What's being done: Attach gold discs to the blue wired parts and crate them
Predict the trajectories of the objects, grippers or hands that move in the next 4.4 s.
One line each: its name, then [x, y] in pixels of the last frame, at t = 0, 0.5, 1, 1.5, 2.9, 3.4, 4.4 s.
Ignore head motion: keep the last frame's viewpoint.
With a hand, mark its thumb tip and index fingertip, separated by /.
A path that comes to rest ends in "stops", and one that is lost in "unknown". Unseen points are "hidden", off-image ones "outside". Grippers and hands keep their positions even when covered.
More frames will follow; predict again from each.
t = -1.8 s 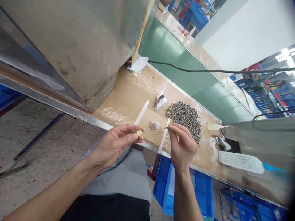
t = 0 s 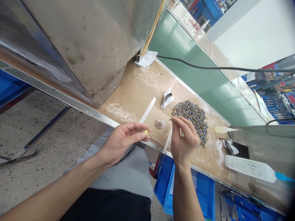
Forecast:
gold disc: [146, 132] [158, 142] [159, 143] [160, 144] [164, 152] [174, 163] hidden
small blue wired part: [170, 120] [163, 143] [163, 144] [163, 146] [165, 159] [175, 168] hidden
left hand: [148, 133]/[149, 129] [159, 143]/[159, 138] [162, 145]/[161, 139] [163, 146]/[162, 141] [164, 154]/[164, 144] [174, 164]/[170, 151] [167, 173]/[161, 165]
right hand: [176, 122]/[172, 119] [168, 146]/[167, 144] [167, 146]/[167, 145] [167, 150]/[168, 147] [168, 156]/[169, 152] [179, 167]/[180, 165] unknown

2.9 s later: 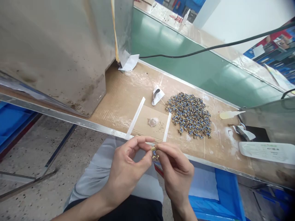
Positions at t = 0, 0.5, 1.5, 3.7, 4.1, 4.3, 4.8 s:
gold disc: [153, 149] [167, 159] hidden hidden hidden hidden hidden
small blue wired part: [155, 155] [168, 163] hidden hidden hidden hidden hidden
small blue wired part: hidden hidden hidden hidden [175, 132] [177, 131] [165, 124]
left hand: [154, 151]/[153, 141] [168, 160]/[163, 147] [167, 170]/[163, 163] [28, 70]/[33, 71] unknown
right hand: [159, 152]/[157, 148] [172, 162]/[172, 160] unknown

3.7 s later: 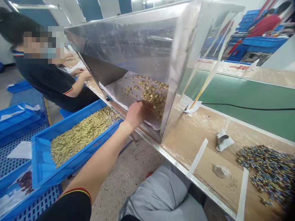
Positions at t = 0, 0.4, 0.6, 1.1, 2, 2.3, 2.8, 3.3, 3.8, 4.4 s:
gold disc: hidden hidden hidden [208, 178] [207, 174] [206, 174] [207, 176] [213, 180] [223, 187] [225, 189]
small blue wired part: hidden [264, 200] [269, 200] [250, 180] [231, 170] [231, 169] [233, 167] [246, 180] [230, 190] [231, 192]

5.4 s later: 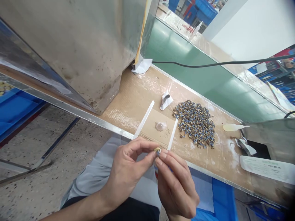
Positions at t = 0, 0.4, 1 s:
small blue wired part: [158, 153] [158, 154] [160, 161]
left hand: [159, 153]/[161, 148] [158, 151]/[158, 141] [158, 156]/[160, 144]
right hand: [159, 164]/[158, 162] [158, 164]/[157, 162] [164, 157]/[163, 155]

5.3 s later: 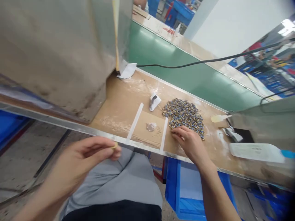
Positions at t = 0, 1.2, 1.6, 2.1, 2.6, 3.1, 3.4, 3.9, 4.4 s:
gold disc: [114, 145] [132, 137] [134, 136] [133, 136] [134, 135] [138, 139] [141, 142] [141, 145] [141, 146]
small blue wired part: [171, 130] [164, 131] [154, 126] [152, 127] [154, 124] [156, 132] [145, 143] [144, 145] [143, 146]
left hand: [118, 149]/[117, 145] [136, 137]/[133, 136] [137, 138]/[139, 133] [137, 139]/[139, 133] [137, 138]/[139, 131] [141, 142]/[143, 135] [145, 145]/[148, 137] [145, 147]/[149, 138] [144, 148]/[150, 139]
right hand: [174, 133]/[170, 134] [169, 133]/[167, 129] [160, 126]/[155, 125] [158, 126]/[153, 126] [159, 124]/[155, 123] [160, 133]/[158, 131] [152, 144]/[149, 142] [150, 146]/[146, 144] [150, 147]/[145, 146]

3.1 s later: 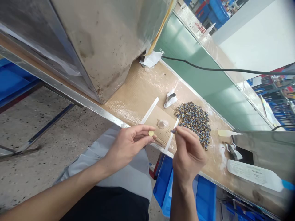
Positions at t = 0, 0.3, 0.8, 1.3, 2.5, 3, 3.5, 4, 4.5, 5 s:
gold disc: [151, 133] [155, 137] [155, 139] [155, 140] [155, 147] [158, 147] [162, 155] [172, 166] hidden hidden
small blue wired part: [173, 131] [160, 139] [159, 141] [158, 142] [156, 150] [159, 152] [163, 162] [172, 171] [187, 179] hidden
left hand: [155, 136]/[157, 130] [159, 141]/[163, 133] [159, 143]/[164, 135] [158, 144]/[165, 136] [152, 150]/[161, 150] [153, 148]/[161, 146] [157, 156]/[162, 159] [171, 167]/[168, 169] [180, 185]/[172, 176] [174, 180]/[165, 174]
right hand: [178, 133]/[177, 131] [166, 142]/[165, 140] [164, 143]/[162, 141] [163, 145]/[161, 142] [157, 157]/[156, 155] [166, 155]/[167, 149] [165, 158]/[164, 156] [175, 169]/[177, 166] [191, 173]/[188, 172] unknown

